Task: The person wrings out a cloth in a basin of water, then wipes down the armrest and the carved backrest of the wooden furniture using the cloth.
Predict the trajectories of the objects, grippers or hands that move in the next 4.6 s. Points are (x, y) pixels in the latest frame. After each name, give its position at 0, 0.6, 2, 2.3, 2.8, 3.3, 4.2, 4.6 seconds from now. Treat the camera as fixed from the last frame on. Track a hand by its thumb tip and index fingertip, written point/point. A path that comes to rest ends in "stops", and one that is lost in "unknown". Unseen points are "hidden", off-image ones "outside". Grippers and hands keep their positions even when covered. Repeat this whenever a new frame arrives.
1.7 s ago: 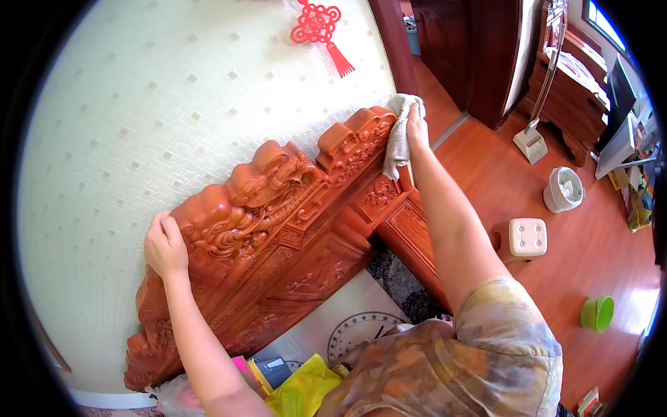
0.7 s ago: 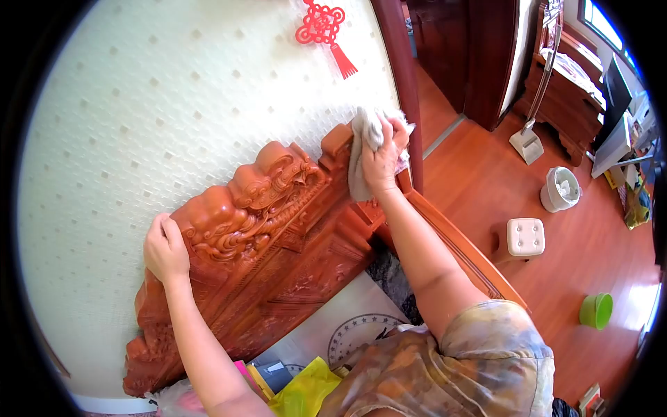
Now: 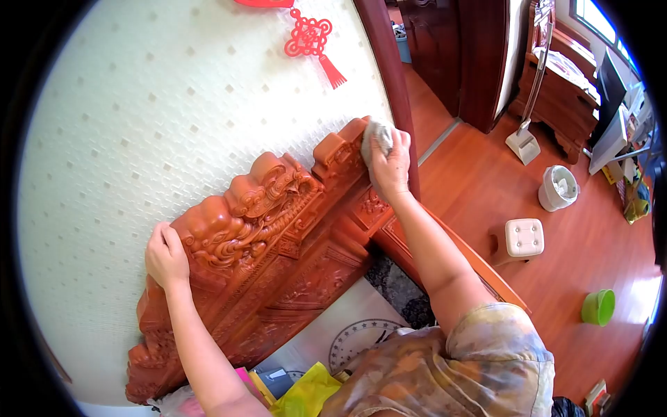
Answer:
light grey cleaning cloth: (376, 141) (364, 161) (332, 191) (352, 188) (335, 197) (340, 190) (349, 188) (363, 180)
right hand: (375, 138)/(385, 130) (362, 148)/(374, 136) (335, 190)/(336, 173) (349, 195)/(351, 180) (339, 201)/(340, 181) (345, 190)/(344, 178) (353, 179)/(358, 163) (371, 159)/(381, 150)

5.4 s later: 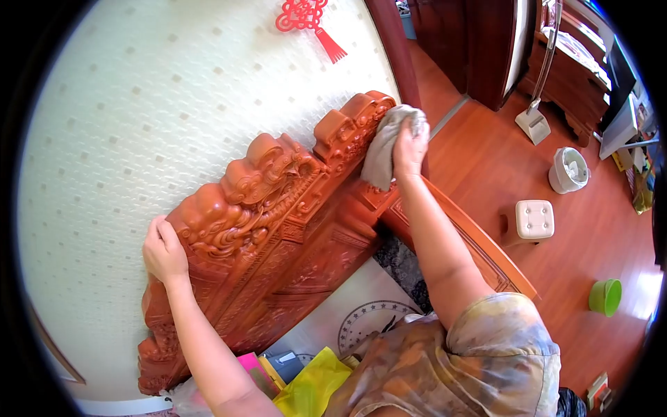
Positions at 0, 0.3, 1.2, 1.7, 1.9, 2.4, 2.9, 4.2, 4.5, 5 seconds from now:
light grey cleaning cloth: (388, 142) (393, 124) (356, 173) (339, 163) (343, 179) (338, 170) (336, 190) (395, 144) (368, 180) (372, 170)
right hand: (410, 117)/(415, 118) (396, 115)/(405, 112) (352, 169)/(362, 157) (334, 170)/(343, 155) (344, 188)/(346, 170) (343, 180)/(338, 161) (337, 193)/(337, 182) (404, 123)/(415, 120) (379, 153)/(390, 143) (378, 154)/(390, 148)

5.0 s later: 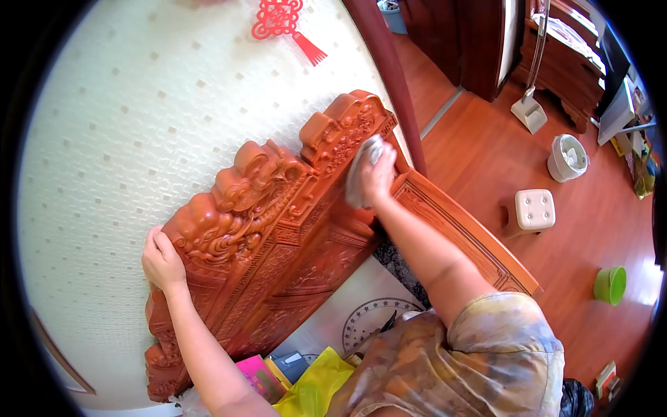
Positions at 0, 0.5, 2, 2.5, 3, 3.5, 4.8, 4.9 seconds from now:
light grey cleaning cloth: (362, 169) (381, 147) (351, 188) (360, 211) (359, 216) (347, 210) (380, 190) (379, 166)
right hand: (367, 153)/(378, 146) (391, 125)/(403, 125) (360, 181)/(368, 171) (370, 193)/(383, 195) (369, 203)/(381, 201) (358, 192)/(369, 187) (390, 171)/(399, 170) (381, 164)/(389, 155)

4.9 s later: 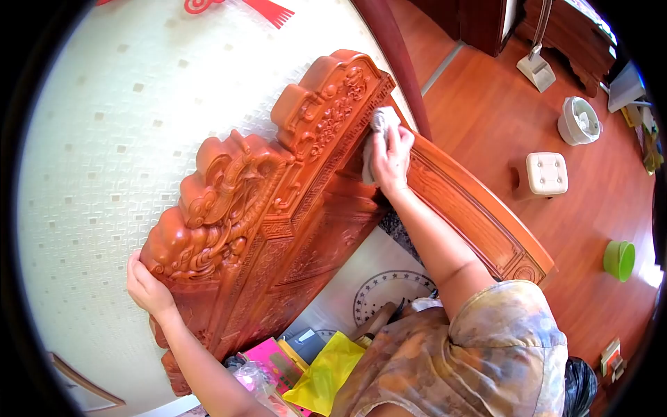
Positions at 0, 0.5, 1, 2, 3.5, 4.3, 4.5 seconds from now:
light grey cleaning cloth: (376, 138) (390, 166) (390, 160) (377, 185) (376, 197) (345, 209) (322, 212)
right hand: (378, 136)/(388, 123) (395, 148)/(403, 141) (398, 135)/(407, 132) (385, 166)/(391, 156) (381, 174)/(390, 169) (336, 180)/(344, 175) (316, 189)/(322, 175)

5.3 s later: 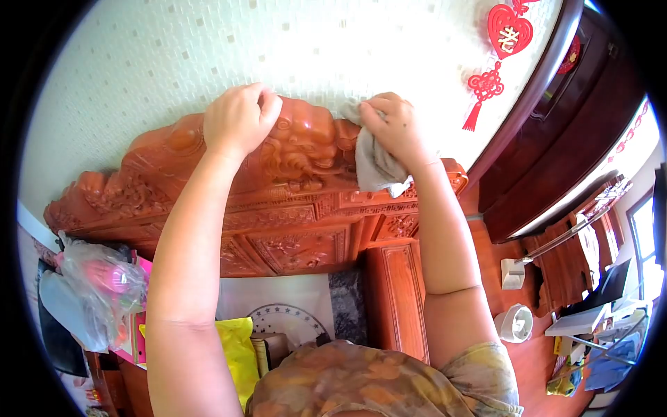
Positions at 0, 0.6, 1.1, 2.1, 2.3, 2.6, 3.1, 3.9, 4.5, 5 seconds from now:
light grey cleaning cloth: (375, 160) (362, 154) (381, 149) (384, 158) (394, 150) (392, 153) (345, 162) (316, 177) (295, 164) (292, 168)
left hand: (269, 92)/(264, 103) (270, 93)/(263, 106) (269, 93)/(262, 106) (269, 93)/(262, 104) (268, 92)/(263, 103) (268, 94)/(261, 110) (265, 91)/(260, 106) (259, 82)/(260, 105) (235, 73)/(260, 82) (226, 71)/(249, 74)
right hand: (365, 109)/(367, 108) (368, 118)/(373, 114) (368, 99)/(371, 110) (417, 128)/(418, 121) (420, 112)/(409, 117) (422, 126)/(420, 119) (334, 101)/(341, 106) (326, 138)/(331, 127) (287, 130)/(288, 115) (284, 111)/(281, 98)

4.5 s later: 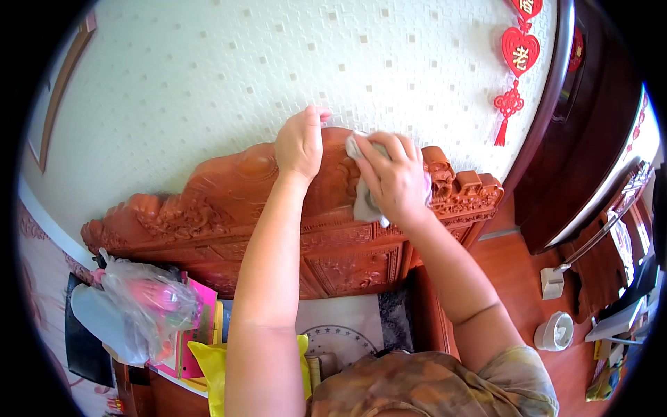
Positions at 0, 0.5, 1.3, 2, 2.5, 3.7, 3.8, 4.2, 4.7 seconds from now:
light grey cleaning cloth: (367, 186) (364, 190) (330, 165) (316, 159) (301, 169) (268, 177) (229, 187) (200, 200) (296, 162)
left hand: (310, 109)/(327, 117) (301, 107)/(317, 110) (245, 138)/(258, 138) (234, 144)/(240, 128) (263, 139)/(261, 126) (255, 144)/(247, 149) (228, 151)/(221, 155) (182, 168)/(183, 171) (352, 122)/(343, 125)
right hand: (359, 158)/(358, 145) (354, 142)/(350, 131) (273, 150)/(280, 146) (262, 150)/(268, 144) (376, 128)/(376, 114) (411, 147)/(416, 150) (411, 149)/(416, 152) (409, 141)/(413, 152) (411, 142)/(414, 153)

